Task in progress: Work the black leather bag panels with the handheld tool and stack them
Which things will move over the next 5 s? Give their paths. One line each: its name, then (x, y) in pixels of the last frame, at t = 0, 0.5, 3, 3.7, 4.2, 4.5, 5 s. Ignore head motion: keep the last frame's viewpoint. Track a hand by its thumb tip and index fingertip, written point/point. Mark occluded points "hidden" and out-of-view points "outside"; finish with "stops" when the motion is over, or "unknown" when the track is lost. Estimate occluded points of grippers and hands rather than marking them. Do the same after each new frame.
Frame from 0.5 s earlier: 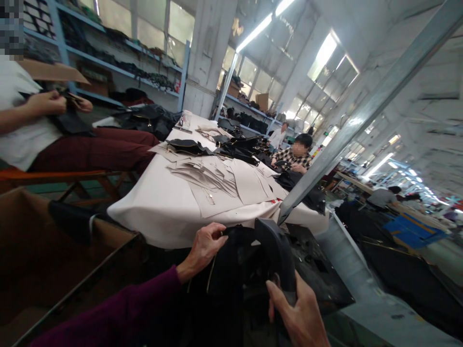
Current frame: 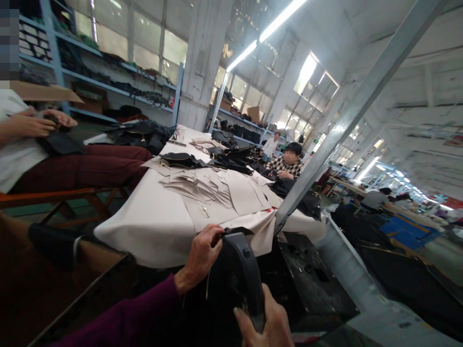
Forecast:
dark gray curved handheld tool: (248, 275) (262, 272) (236, 231) (225, 220) (207, 203) (204, 195) (223, 199)
black leather bag panel with gold zipper: (223, 272) (228, 266) (204, 191) (214, 194) (216, 197) (218, 198) (210, 210)
left hand: (223, 238)/(227, 234) (223, 236)/(230, 228) (184, 216)/(187, 218) (205, 207)/(202, 214) unknown
right hand: (240, 306)/(246, 305) (252, 302)/(259, 305) (230, 246)/(234, 250) (222, 233)/(226, 235) (206, 214)/(210, 212) (200, 203)/(204, 206) (215, 206)/(218, 208)

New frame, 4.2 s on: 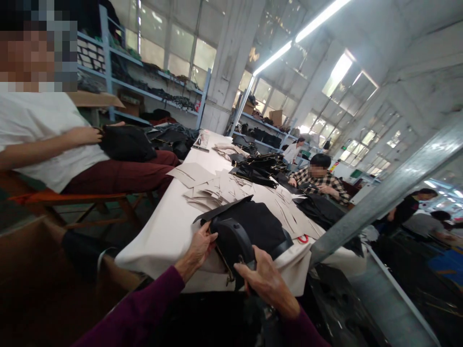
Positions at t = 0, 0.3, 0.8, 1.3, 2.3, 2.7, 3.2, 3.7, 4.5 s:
dark gray curved handheld tool: (241, 246) (238, 235) (261, 245) (273, 281) (282, 331) outside outside outside (299, 279)
black leather bag panel with gold zipper: (248, 230) (250, 234) (241, 249) (238, 265) (254, 285) (256, 294) hidden hidden (240, 230)
right hand: (240, 265)/(244, 259) (233, 248)/(237, 250) (253, 256)/(254, 255) (266, 307)/(274, 312) outside outside outside outside (296, 310)/(302, 314)

